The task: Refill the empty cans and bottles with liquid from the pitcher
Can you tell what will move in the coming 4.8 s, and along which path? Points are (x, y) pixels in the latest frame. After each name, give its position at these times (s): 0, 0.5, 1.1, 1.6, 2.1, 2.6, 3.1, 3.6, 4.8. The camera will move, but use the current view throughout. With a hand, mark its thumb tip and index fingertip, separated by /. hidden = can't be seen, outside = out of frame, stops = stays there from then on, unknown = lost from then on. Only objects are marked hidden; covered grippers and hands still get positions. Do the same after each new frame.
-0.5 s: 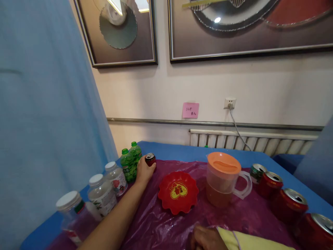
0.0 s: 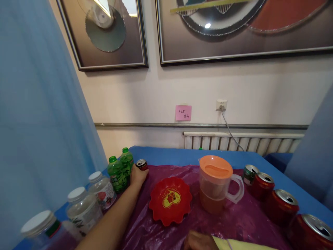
red drink can with black rim: (142, 167) (159, 167) (193, 223) (193, 211) (149, 167) (167, 183) (169, 188) (169, 190) (169, 192)
clear pitcher with orange lid: (214, 184) (214, 184) (214, 184) (214, 184) (214, 184) (210, 183) (204, 184) (192, 184) (187, 187)
left hand: (148, 170)/(141, 164) (166, 170)/(156, 159) (190, 244)/(183, 199) (192, 224)/(191, 190) (153, 171)/(149, 159) (168, 187)/(164, 173) (171, 196)/(168, 180) (171, 200)/(169, 181) (172, 204)/(169, 183)

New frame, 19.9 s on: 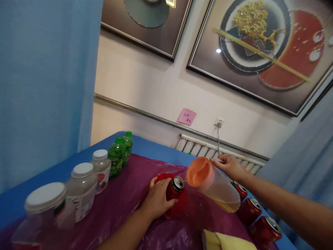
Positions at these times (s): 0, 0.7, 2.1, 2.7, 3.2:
clear pitcher with orange lid: (212, 184) (213, 185) (211, 185) (204, 189) (213, 192)
left hand: (175, 202)/(174, 181) (175, 202)/(174, 181) (175, 202)/(174, 181) (174, 198)/(173, 178) (172, 191)/(169, 169)
right hand: (210, 160)/(223, 166) (210, 160)/(223, 167) (210, 161)/(223, 167) (218, 167)/(223, 179) (236, 182)/(231, 190)

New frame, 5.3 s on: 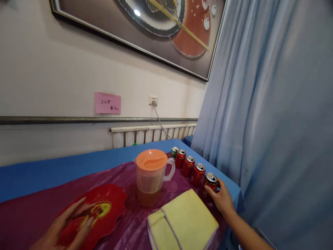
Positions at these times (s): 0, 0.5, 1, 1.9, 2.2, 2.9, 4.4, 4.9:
red drink can with black rim: (210, 187) (212, 194) stops
clear bottle with red and green label: hidden hidden hidden hidden hidden hidden (74, 232) (79, 224)
white bottle cap: hidden hidden hidden hidden hidden hidden (119, 222) (131, 245)
right hand: (206, 185)/(212, 178) (182, 224)/(182, 209) outside unknown

